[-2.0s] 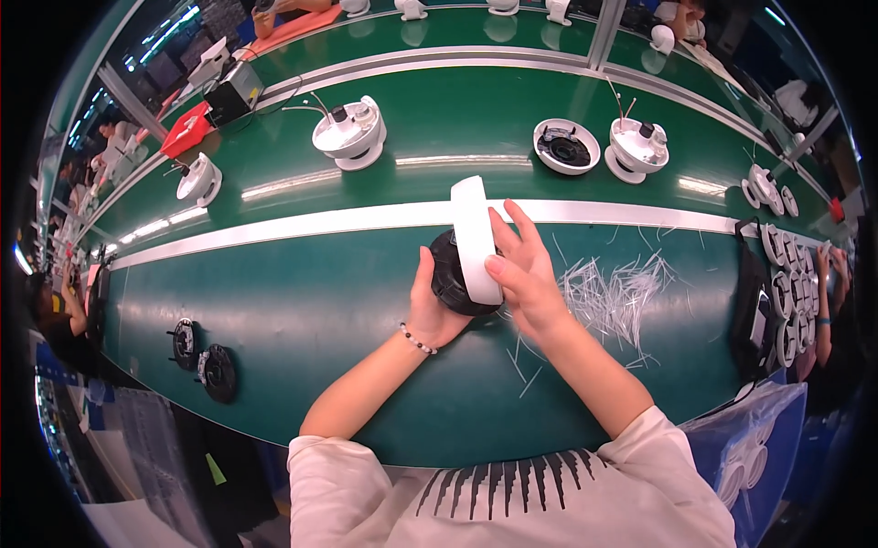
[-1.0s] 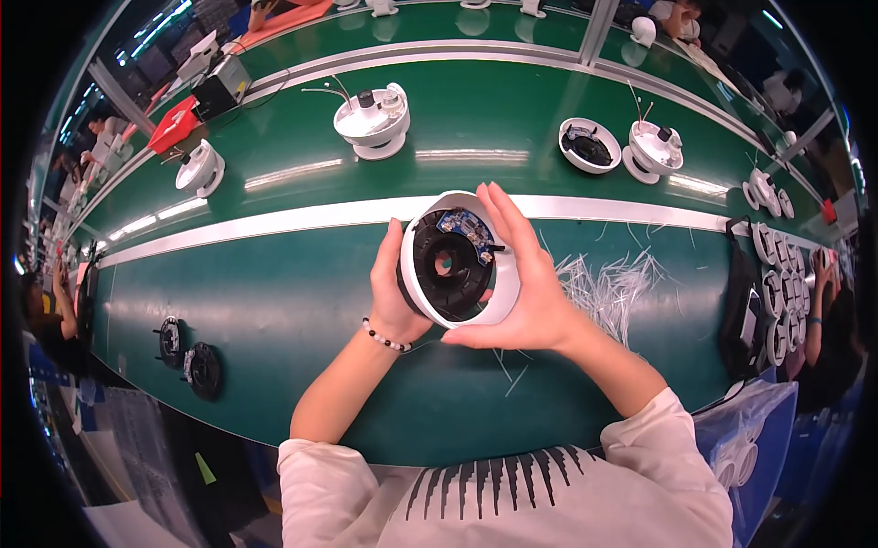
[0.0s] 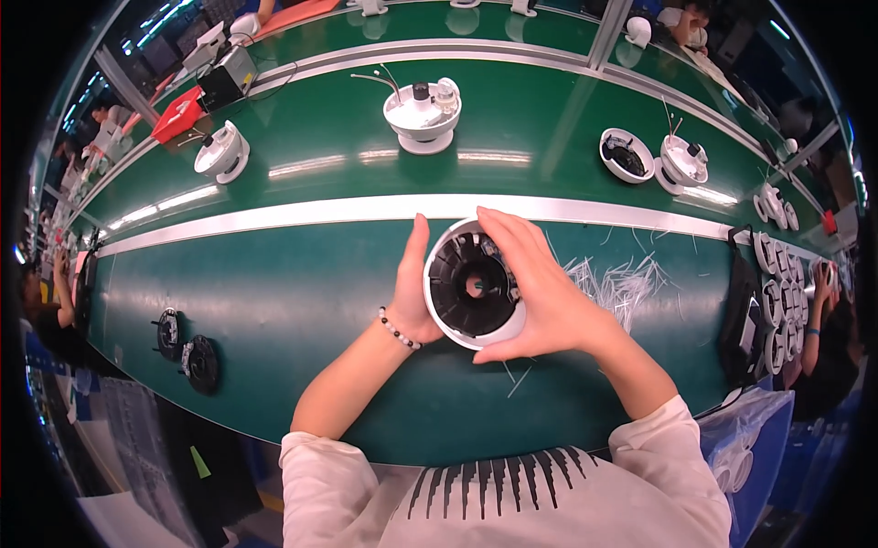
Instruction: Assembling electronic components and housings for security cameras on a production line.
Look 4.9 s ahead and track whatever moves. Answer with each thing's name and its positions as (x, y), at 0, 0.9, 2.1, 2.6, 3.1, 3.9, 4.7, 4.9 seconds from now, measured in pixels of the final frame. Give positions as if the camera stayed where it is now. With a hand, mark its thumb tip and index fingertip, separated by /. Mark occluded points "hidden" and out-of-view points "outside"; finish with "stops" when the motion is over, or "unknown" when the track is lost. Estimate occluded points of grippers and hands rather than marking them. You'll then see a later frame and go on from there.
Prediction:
black disc with circuit board: (472, 285) (428, 260) (438, 135) stops
white housing ring: (475, 285) (429, 259) (438, 135) stops
stack of white rings: hidden hidden hidden (716, 544) (671, 513) (694, 528) (724, 271) (712, 261)
left hand: (409, 215)/(493, 226) (360, 226)/(414, 212) (246, 266)/(252, 244) outside/(703, 536) unknown
right hand: (484, 348)/(486, 216) (408, 342)/(451, 237) outside outside (643, 521)/(640, 512) (669, 547)/(680, 530) (726, 284)/(726, 278) (723, 279)/(717, 276)

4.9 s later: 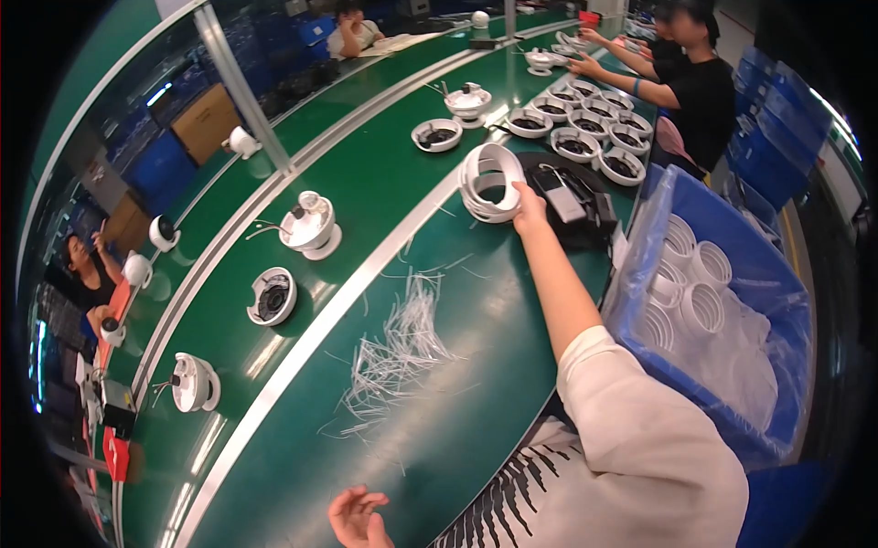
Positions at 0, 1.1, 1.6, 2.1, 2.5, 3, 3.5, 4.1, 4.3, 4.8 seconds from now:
stack of white rings: (491, 182) (473, 171) stops
stack of white rings: (702, 310) hidden hidden (641, 198) (590, 226) (551, 228) (529, 214) stops
left hand: (375, 512)/(348, 492) (382, 469)/(369, 451) (415, 463)/(406, 445) (404, 465)/(397, 444) (393, 471)/(384, 452) (383, 474)/(374, 455) (390, 469)/(380, 453) (406, 457)/(400, 439) (404, 454)/(400, 436) (400, 462)/(395, 448)
right hand: (513, 181)/(511, 183) (686, 336)/(692, 289) (482, 190)/(464, 183) (634, 204)/(618, 198) (610, 234)/(610, 235) (569, 235)/(575, 227) (549, 98)/(559, 89) (532, 145)/(540, 156) (528, 152)/(528, 159) (506, 147)/(517, 145)

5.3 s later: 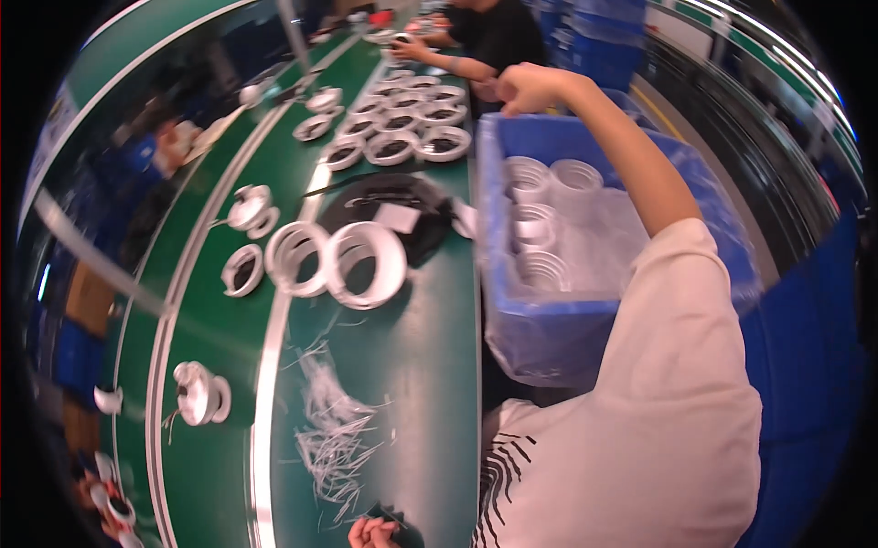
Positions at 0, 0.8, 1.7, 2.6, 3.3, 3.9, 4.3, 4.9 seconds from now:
stack of white rings: (575, 179) (587, 195) (438, 307) (450, 280) (443, 276) stops
pile of thin white strips: (333, 427) (333, 427) (333, 427) (333, 427) (361, 440) (360, 432) (360, 417) (340, 410)
left hand: (376, 528)/(364, 519) (385, 525)/(375, 518) (385, 524)/(376, 517) (379, 528)/(368, 521) (351, 369)/(332, 344) (367, 353)/(347, 322) (354, 319)/(326, 298) (325, 406)/(311, 378)
right hand: (511, 118)/(509, 99) (582, 230)/(585, 215) (479, 316)/(466, 288) (475, 285)/(494, 262) (474, 283)/(494, 253) (495, 372)/(494, 319) (616, 317)/(599, 288) (569, 308)/(554, 302)

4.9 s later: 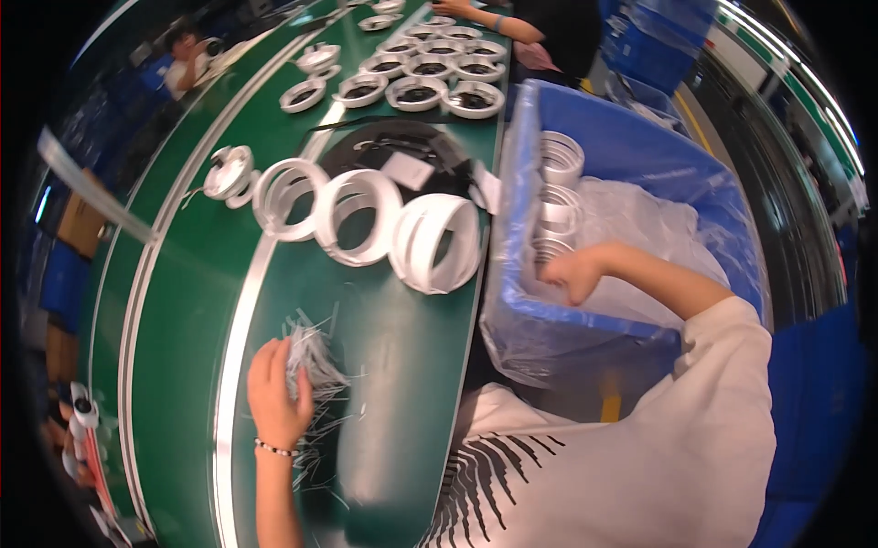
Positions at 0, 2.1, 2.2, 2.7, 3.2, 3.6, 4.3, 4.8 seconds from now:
stack of white rings: (553, 260) (311, 205) (323, 191) (295, 231) (276, 282) stops
stack of white rings: (557, 210) hidden hidden hidden hidden (550, 220) (567, 205) (355, 343)
pile of thin white strips: (313, 370) (309, 392) stops
left hand: (298, 372)/(286, 342) (352, 474)/(331, 461) (350, 472)/(329, 459) (353, 474)/(332, 461) (347, 494)/(334, 481) (336, 502)/(322, 489) (340, 502)/(328, 489) (344, 502)/(331, 492)
right hand: (569, 304)/(554, 292) (352, 227)/(338, 207) (353, 215)/(345, 195) (334, 218)/(341, 194) (554, 219)/(527, 181) (567, 247)/(569, 219) (576, 235)/(573, 203) (411, 330)/(384, 309)

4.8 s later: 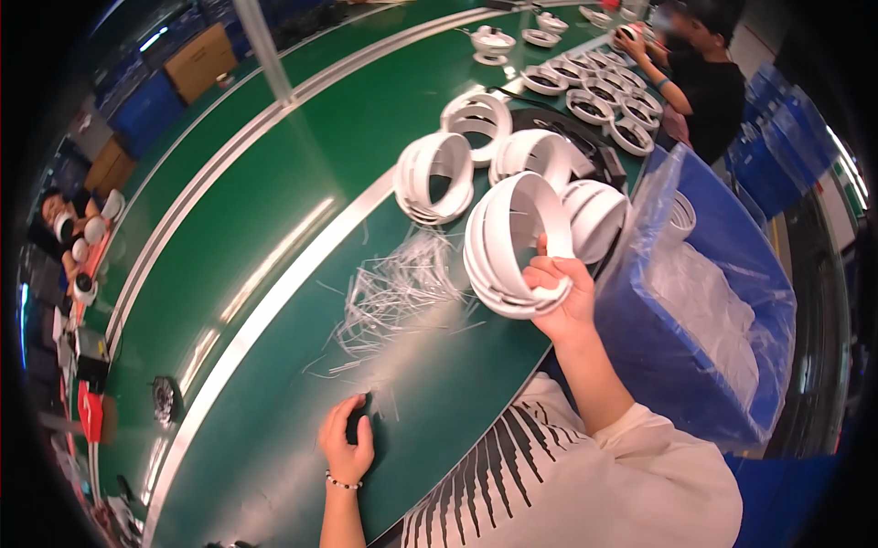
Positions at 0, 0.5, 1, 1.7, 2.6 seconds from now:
stack of white rings: (519, 245) (510, 245) (489, 226) stops
left hand: (362, 419)/(357, 400) (363, 421)/(359, 401) (360, 417)/(357, 398) (384, 396)/(378, 379) unknown
right hand: (562, 262)/(544, 237) (540, 265)/(544, 247) (600, 321)/(595, 281) (311, 208)/(284, 191) (357, 226)/(338, 212)

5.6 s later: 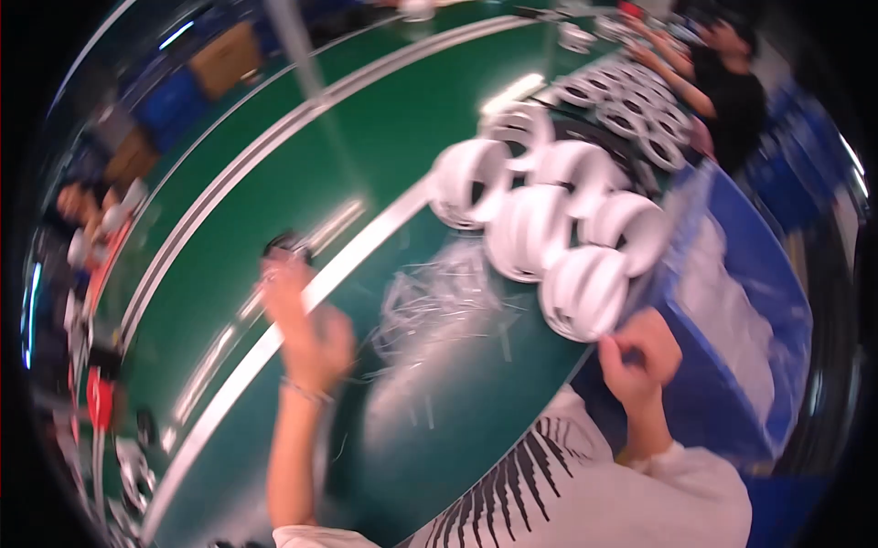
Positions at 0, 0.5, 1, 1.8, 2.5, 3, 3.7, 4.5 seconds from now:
black disc with circuit board: (287, 252) (297, 257) (285, 286) (291, 392) (384, 391) (438, 432) (402, 390) (367, 342)
white housing ring: hidden (639, 277) (419, 449) (417, 457) (395, 407) (439, 433) (423, 367) (361, 352)
left hand: (298, 279)/(270, 245) (295, 229)/(276, 215) (271, 294)/(265, 287) (296, 407)/(279, 401) (393, 415)/(359, 394) (372, 459)/(409, 400) (326, 390)/(386, 335) (310, 335)/(341, 301)
right hand: (614, 340)/(633, 346) (630, 316)/(642, 322) (481, 456)/(472, 435) (456, 472)/(378, 428) (426, 454)/(395, 330) (470, 465)/(423, 368) (459, 428)/(431, 270) (393, 411)/(356, 284)

